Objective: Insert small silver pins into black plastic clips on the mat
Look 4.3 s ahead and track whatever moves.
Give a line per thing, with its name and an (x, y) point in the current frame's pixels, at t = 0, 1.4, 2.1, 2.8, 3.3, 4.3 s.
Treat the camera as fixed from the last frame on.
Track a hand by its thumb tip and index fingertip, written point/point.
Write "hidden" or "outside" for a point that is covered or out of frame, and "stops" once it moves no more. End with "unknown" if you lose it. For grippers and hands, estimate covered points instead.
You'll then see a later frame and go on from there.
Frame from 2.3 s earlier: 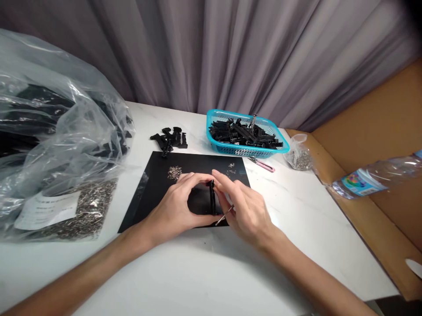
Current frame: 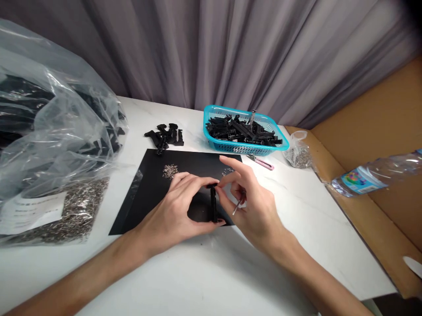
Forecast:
thin metal hand tool: (237, 205) (258, 198) (253, 209) (236, 216) (235, 226) (235, 180)
left hand: (216, 217)/(215, 185) (217, 224)/(218, 187) (221, 219)/(219, 184) (219, 219)/(213, 180) (217, 222)/(215, 183) (220, 225)/(215, 187)
right hand: (226, 189)/(221, 160) (230, 191)/(236, 160) (230, 188)/(235, 167) (225, 189)/(216, 183) (223, 196)/(210, 189) (234, 174)/(225, 181)

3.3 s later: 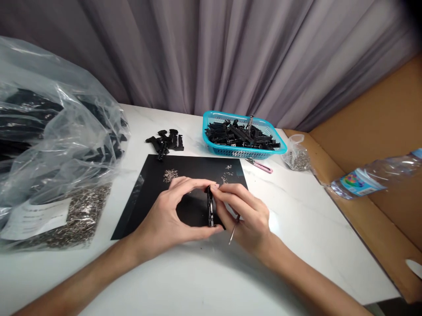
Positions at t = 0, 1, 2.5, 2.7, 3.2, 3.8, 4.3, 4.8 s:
black plastic clip: (210, 206) (210, 206) (211, 209) (209, 205) (240, 135) hidden hidden hidden
black plastic clip: (162, 153) (162, 153) (162, 153) (162, 153) hidden hidden (166, 152) (184, 172)
thin metal hand tool: (234, 230) (234, 184) (242, 186) hidden hidden hidden hidden hidden
left hand: (217, 226)/(214, 187) (220, 229)/(215, 191) (221, 235)/(217, 195) (217, 228)/(214, 190) (176, 168)/(174, 155) (156, 160)/(161, 161) (168, 160)/(156, 167) (193, 182)/(193, 161)
right hand: (223, 200)/(209, 194) (233, 178)/(224, 186) (251, 170)/(233, 191) (241, 170)/(231, 190) (244, 144)/(241, 140) (195, 169)/(182, 161) (191, 200)/(182, 189) (208, 191)/(203, 193)

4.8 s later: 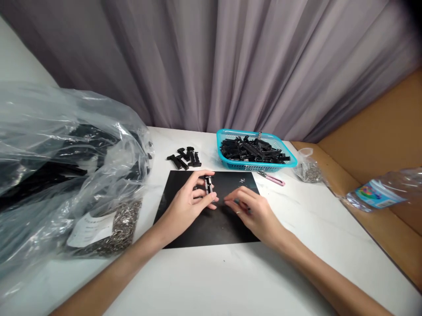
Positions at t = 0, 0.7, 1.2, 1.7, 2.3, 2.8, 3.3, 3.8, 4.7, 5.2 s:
black plastic clip: (208, 185) (221, 212) (220, 197) (228, 200) (229, 196) (227, 194) (222, 201) (223, 205) (226, 210) (218, 202)
thin metal hand tool: hidden hidden hidden (238, 202) (240, 198) (237, 203) (246, 212) (245, 212) (245, 213) (242, 210)
left hand: (217, 194)/(215, 175) (229, 224)/(227, 203) (228, 218)/(229, 200) (220, 207)/(223, 205) (227, 212)/(231, 209) (225, 212)/(228, 216) (220, 210)/(227, 185) (221, 210)/(230, 189) (223, 215)/(233, 195) (225, 215)/(222, 185)
right hand: (229, 202)/(224, 204) (230, 208)/(222, 207) (235, 208)/(231, 212) (233, 201)/(232, 204) (232, 197)/(233, 202) (230, 206)/(229, 209) (229, 214)/(227, 216) (230, 218)/(222, 223) (226, 224)/(229, 221) (237, 198)/(232, 208)

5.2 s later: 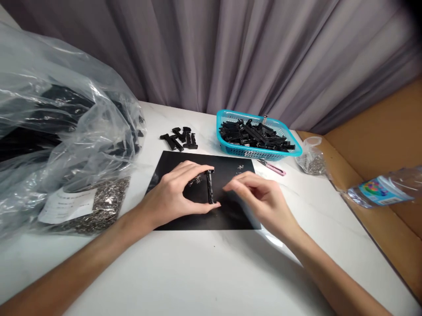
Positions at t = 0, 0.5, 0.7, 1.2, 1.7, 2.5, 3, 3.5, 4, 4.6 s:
black plastic clip: (210, 187) (210, 186) (209, 187) (206, 189) (210, 184) (214, 187) (219, 198) (220, 201) stops
thin metal hand tool: (235, 197) (231, 193) (226, 195) (223, 198) (259, 164) hidden hidden hidden hidden hidden
left hand: (216, 201)/(216, 169) (217, 204)/(214, 172) (216, 202)/(214, 172) (208, 199)/(208, 176) (216, 198)/(214, 167) (219, 201)/(219, 173) (225, 215)/(222, 184) (227, 219)/(222, 186) (229, 221)/(221, 188) (230, 221)/(221, 188)
right hand: (231, 183)/(225, 195) (236, 180)/(228, 193) (232, 184)/(223, 195) (227, 189)/(216, 200) (263, 162)/(252, 169) (246, 173)/(240, 174) (232, 185)/(228, 185) (230, 186)/(228, 186) (224, 188)/(222, 188) (223, 188)/(222, 188)

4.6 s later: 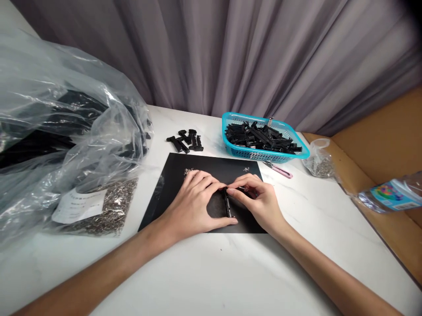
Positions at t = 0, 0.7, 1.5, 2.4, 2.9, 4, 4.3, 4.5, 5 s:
thin metal hand tool: hidden hidden (234, 207) (256, 189) (240, 183) (267, 179) hidden hidden hidden
left hand: (237, 224)/(227, 190) (237, 220)/(228, 189) (232, 217)/(226, 189) (234, 220)/(228, 189) (233, 221)/(226, 189) (232, 220)/(227, 187) (230, 217)/(230, 186) (231, 218)/(231, 186) (230, 213)/(235, 186)
right hand: (229, 189)/(228, 190) (236, 188)/(229, 192) (233, 194)/(224, 195) (266, 169)/(246, 188) (245, 174)/(235, 185) (265, 163)/(257, 181) (243, 178)/(235, 181) (238, 181)/(230, 184) (236, 187)/(225, 181)

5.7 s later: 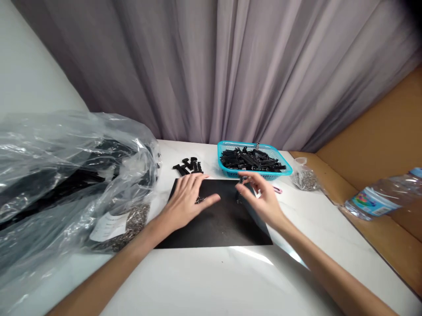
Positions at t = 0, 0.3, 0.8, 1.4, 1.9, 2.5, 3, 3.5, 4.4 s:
black plastic clip: (245, 181) (259, 150) hidden hidden hidden hidden hidden hidden hidden
black plastic clip: (179, 169) (179, 169) (176, 169) (171, 167) (217, 202) (219, 206) (223, 208) (227, 218) (235, 223)
thin metal hand tool: hidden hidden hidden hidden (251, 200) (249, 202) (248, 204) (249, 208) (251, 210)
left hand: (217, 198)/(210, 177) (185, 180)/(188, 169) (183, 178)/(181, 177) (180, 171)/(177, 171) (221, 215)/(220, 210) (220, 218)/(225, 193) (225, 221)/(228, 197) (227, 235)/(229, 206) (235, 240)/(235, 207)
right hand: (240, 184)/(239, 173) (259, 150)/(261, 142) (251, 197)/(242, 187) (245, 198)/(237, 191) (247, 200)/(245, 202) (239, 211)/(232, 211) (242, 204)/(239, 206) (239, 210)/(239, 211) (239, 211)/(237, 211)

